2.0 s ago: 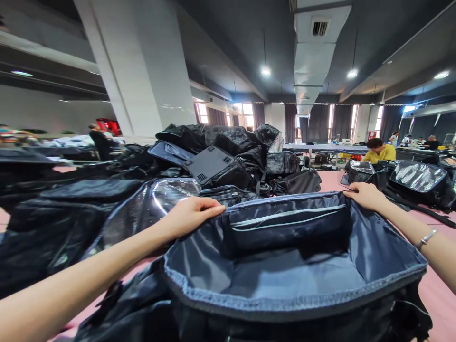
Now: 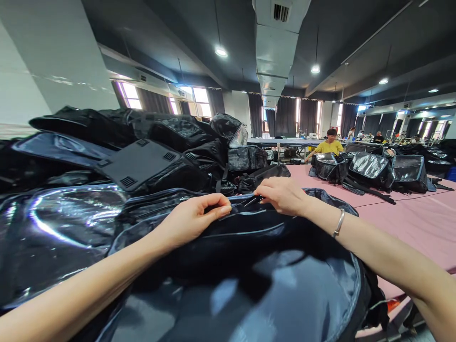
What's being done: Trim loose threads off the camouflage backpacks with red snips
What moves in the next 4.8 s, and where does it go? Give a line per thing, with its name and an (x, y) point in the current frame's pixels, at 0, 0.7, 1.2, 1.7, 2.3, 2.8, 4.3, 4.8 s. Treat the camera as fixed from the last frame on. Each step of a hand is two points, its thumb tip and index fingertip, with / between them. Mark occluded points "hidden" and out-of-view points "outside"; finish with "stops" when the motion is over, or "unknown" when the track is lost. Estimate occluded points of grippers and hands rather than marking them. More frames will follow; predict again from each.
camouflage backpack with gray lining: (249, 271) (249, 275) (250, 274) (247, 276) (246, 277) (246, 275) (242, 282) (241, 284)
red thread snips: (254, 199) (254, 198) (256, 198) (257, 195) (248, 200) (242, 201) (208, 206) (209, 207)
left hand: (232, 208)/(226, 216) (230, 212)/(225, 219) (229, 212)/(222, 220) (223, 205)/(209, 226) (225, 208)/(225, 211) (226, 209)/(224, 213) (178, 218)/(184, 217) (181, 219)/(183, 219)
right hand: (259, 201)/(257, 198) (258, 198)/(258, 196) (261, 200)/(258, 196) (256, 200)/(254, 193) (250, 202)/(251, 200) (246, 202)/(244, 202) (212, 206)/(211, 205) (212, 208)/(211, 206)

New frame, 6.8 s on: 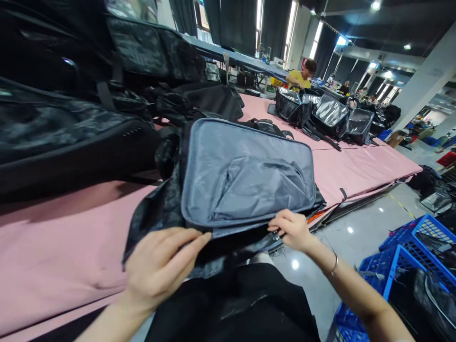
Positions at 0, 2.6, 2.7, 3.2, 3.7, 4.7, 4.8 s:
camouflage backpack with gray lining: (232, 185) (225, 188) (224, 187) (214, 198) stops
red thread snips: (275, 234) (297, 210) (300, 208) (292, 228) (293, 231) (260, 252) (260, 252)
right hand: (276, 222)/(267, 225) (289, 201)/(295, 212) (289, 202)/(296, 213) (280, 221)/(285, 236) (285, 222)/(289, 235) (254, 256)/(253, 258) (255, 256)/(254, 256)

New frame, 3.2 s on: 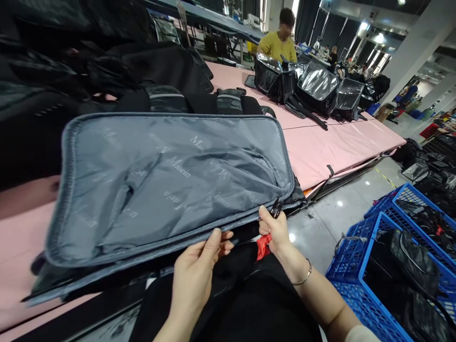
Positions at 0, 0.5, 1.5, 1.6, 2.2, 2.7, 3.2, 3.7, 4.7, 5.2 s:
camouflage backpack with gray lining: (171, 190) (176, 189) (177, 190) (178, 190) (177, 189) (181, 189) (179, 190) (178, 189) (185, 182) (187, 180)
red thread snips: (274, 213) (276, 215) (240, 240) (240, 240) (242, 242) (244, 241) (242, 238) (225, 241) (282, 225) (297, 221)
left hand: (223, 232)/(226, 238) (228, 236)/(225, 235) (207, 237)/(213, 242) (207, 238)/(212, 244) (211, 240)/(219, 242) (214, 230)/(220, 227) (212, 230)/(211, 235) (194, 237)/(203, 242) (254, 274)/(261, 270) (163, 278)/(154, 286)
right hand: (260, 207)/(268, 221) (265, 207)/(273, 219) (234, 246)/(233, 247) (235, 246)/(235, 245) (232, 244)/(234, 248) (234, 241)/(235, 245) (240, 240)/(237, 248) (221, 246)/(221, 253) unknown

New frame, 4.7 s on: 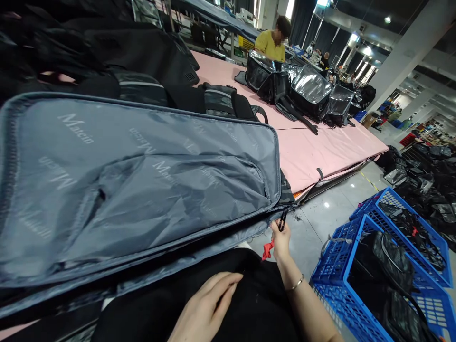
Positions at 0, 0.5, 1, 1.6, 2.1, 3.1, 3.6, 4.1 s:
camouflage backpack with gray lining: (155, 182) (159, 180) (157, 183) (138, 190) (136, 195) (130, 196) stops
red thread snips: (268, 230) (284, 225) (285, 228) (279, 221) (273, 218) (241, 226) (233, 229) (234, 227)
left hand: (234, 286)/(243, 280) (119, 298)/(106, 308) (122, 291)/(108, 308) (167, 278)/(170, 270) (188, 245)/(195, 244) (195, 236)/(199, 239) (194, 240)/(196, 247) (195, 240)/(199, 245)

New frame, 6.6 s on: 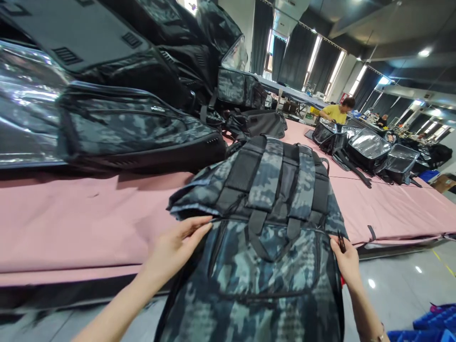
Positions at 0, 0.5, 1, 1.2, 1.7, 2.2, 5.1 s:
camouflage backpack with gray lining: (260, 233) (261, 237) (264, 215) (264, 227) (263, 220) (261, 218) (300, 181)
red thread snips: (342, 245) (336, 259) (343, 259) (342, 267) (278, 284) (250, 283) (350, 257)
left hand: (212, 229)/(211, 223) (204, 245)/(203, 248) (205, 248)/(198, 253) (198, 262)/(195, 268) (227, 263)/(226, 265) (226, 273)/(229, 266) unknown
right hand: (331, 240)/(329, 238) (328, 253)/(328, 260) (334, 249)/(336, 260) (330, 257)/(331, 267) (274, 287)/(275, 281) (242, 287)/(244, 279) (346, 245)/(345, 256)

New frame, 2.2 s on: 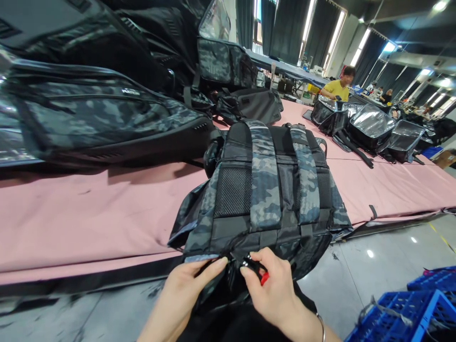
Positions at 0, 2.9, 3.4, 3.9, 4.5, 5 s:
camouflage backpack with gray lining: (260, 204) (299, 164) (266, 170) (255, 185) (257, 183) (263, 183)
red thread snips: (253, 267) (351, 236) (323, 244) (324, 256) (324, 252) (336, 241)
right hand: (245, 272)/(246, 264) (347, 225)/(346, 235) (322, 231)/(317, 235) (316, 248)/(318, 244) (316, 243)/(318, 250) (327, 233)/(326, 236)

